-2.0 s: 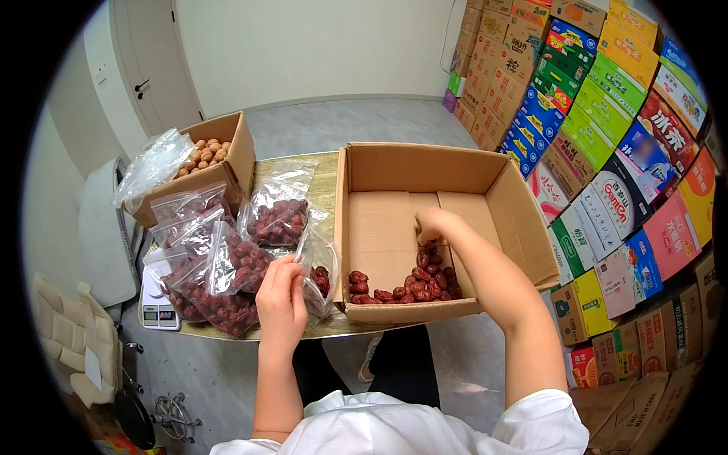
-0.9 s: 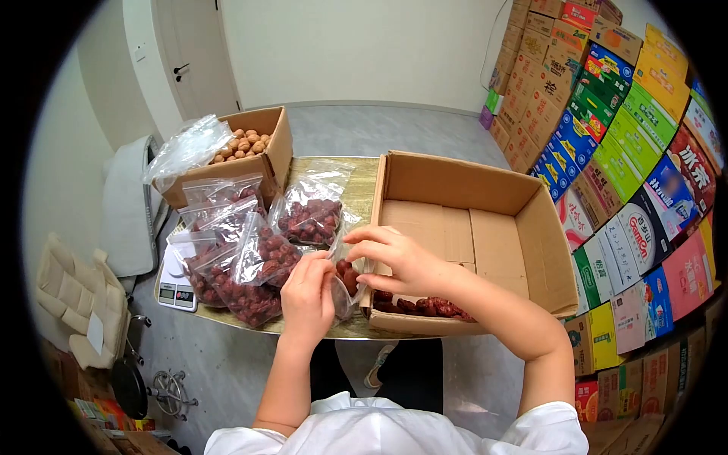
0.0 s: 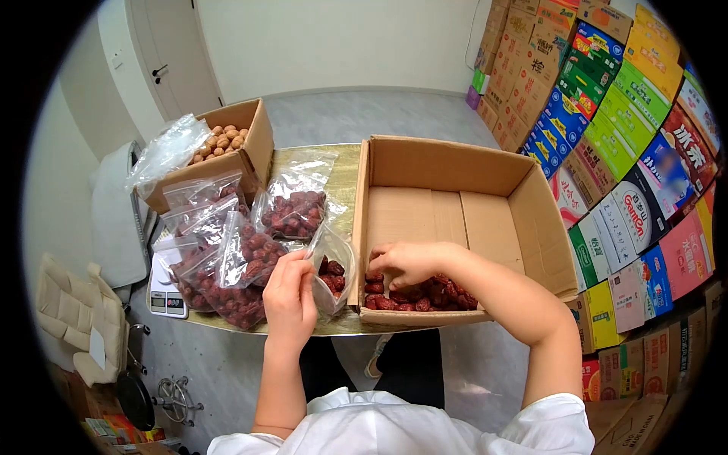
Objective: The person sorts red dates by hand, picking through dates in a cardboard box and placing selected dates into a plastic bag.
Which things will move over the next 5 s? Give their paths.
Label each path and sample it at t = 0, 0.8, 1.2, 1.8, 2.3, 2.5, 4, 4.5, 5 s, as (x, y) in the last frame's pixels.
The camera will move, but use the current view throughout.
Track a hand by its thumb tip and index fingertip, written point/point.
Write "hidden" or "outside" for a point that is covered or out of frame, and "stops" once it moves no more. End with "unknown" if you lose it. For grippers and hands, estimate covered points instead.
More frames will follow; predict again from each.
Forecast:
small handful of red dates: (374, 281) (380, 275) (384, 271) (367, 209) (331, 273) hidden hidden hidden hidden
small handful of red dates: hidden hidden hidden hidden hidden hidden (434, 275) (399, 210) (336, 248)
right hand: (392, 286)/(371, 274) (393, 283)/(382, 271) (394, 278)/(386, 263) (375, 223)/(369, 207) (351, 269)/(339, 252) (368, 232)/(364, 216) (440, 280)/(427, 264) (399, 224)/(402, 210) (350, 265)/(342, 244)

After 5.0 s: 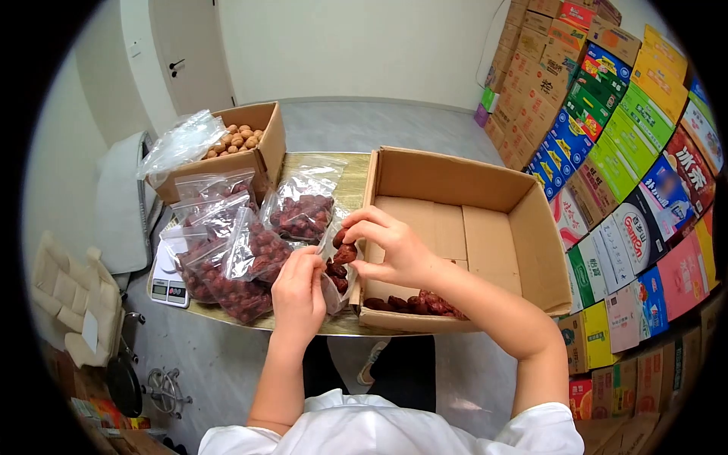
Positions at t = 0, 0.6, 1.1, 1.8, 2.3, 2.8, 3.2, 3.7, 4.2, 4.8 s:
small handful of red dates: hidden hidden hidden (444, 269) (444, 266) (446, 270) (442, 233) (344, 253) hidden hidden
right hand: (355, 264)/(349, 244) (400, 208)/(401, 201) (452, 266)/(449, 248) (456, 287)/(444, 266) (459, 278)/(446, 269) (457, 278)/(450, 269) (445, 251)/(446, 240) (345, 268)/(333, 248) (439, 268)/(442, 260) (443, 285)/(450, 266)

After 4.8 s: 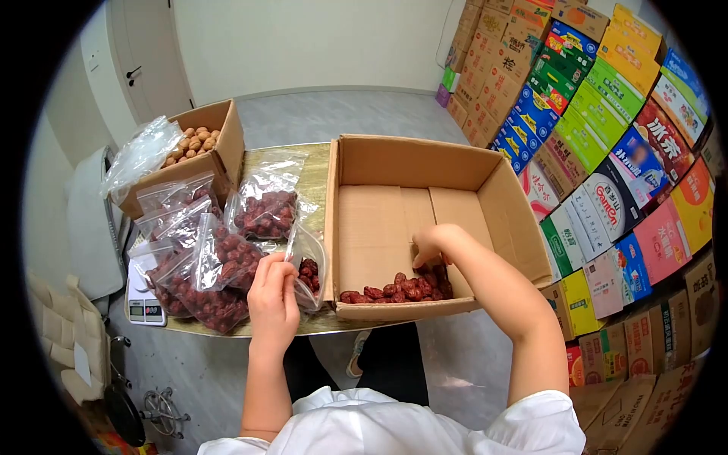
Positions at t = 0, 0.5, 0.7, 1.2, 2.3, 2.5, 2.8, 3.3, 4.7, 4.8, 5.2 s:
small handful of red dates: hidden (419, 257) (418, 258) (439, 262) (438, 267) (437, 264) (435, 262) (400, 195) (298, 263) stops
left hand: (288, 275)/(291, 272) (287, 276)/(288, 272) (287, 275)/(288, 272) (289, 277)/(289, 273) (274, 285)/(276, 280) (278, 284)/(278, 280) (280, 282)/(281, 278) (279, 280)/(280, 275) (258, 276)/(261, 271) (263, 276)/(264, 273) (278, 276)/(279, 271)
right hand: (417, 270)/(423, 250) (421, 276)/(426, 263) (423, 278)/(425, 265) (437, 265)/(442, 260) (439, 277)/(443, 264) (436, 274)/(439, 264) (435, 269)/(434, 260) (398, 203)/(400, 197) (314, 232)/(318, 228) (321, 223)/(325, 220) (404, 267)/(398, 254)

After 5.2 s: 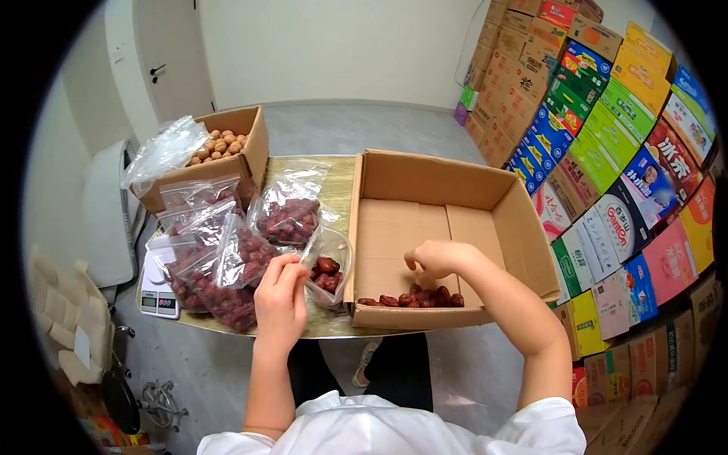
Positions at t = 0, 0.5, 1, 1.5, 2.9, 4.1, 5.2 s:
small handful of red dates: hidden (404, 284) (407, 289) (405, 290) (324, 266) stops
right hand: (420, 278)/(415, 266) (415, 298)/(405, 285) (427, 308)/(407, 291) (422, 300)/(407, 294) (373, 246)/(358, 231) (410, 311)/(383, 294) (399, 312)/(384, 300)

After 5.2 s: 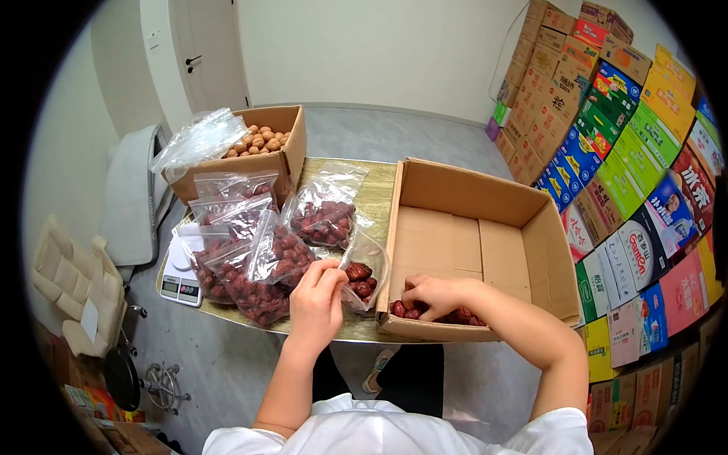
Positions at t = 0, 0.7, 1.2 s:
right hand: (425, 322)/(412, 308) (422, 310)/(405, 300) (419, 308)/(403, 299)

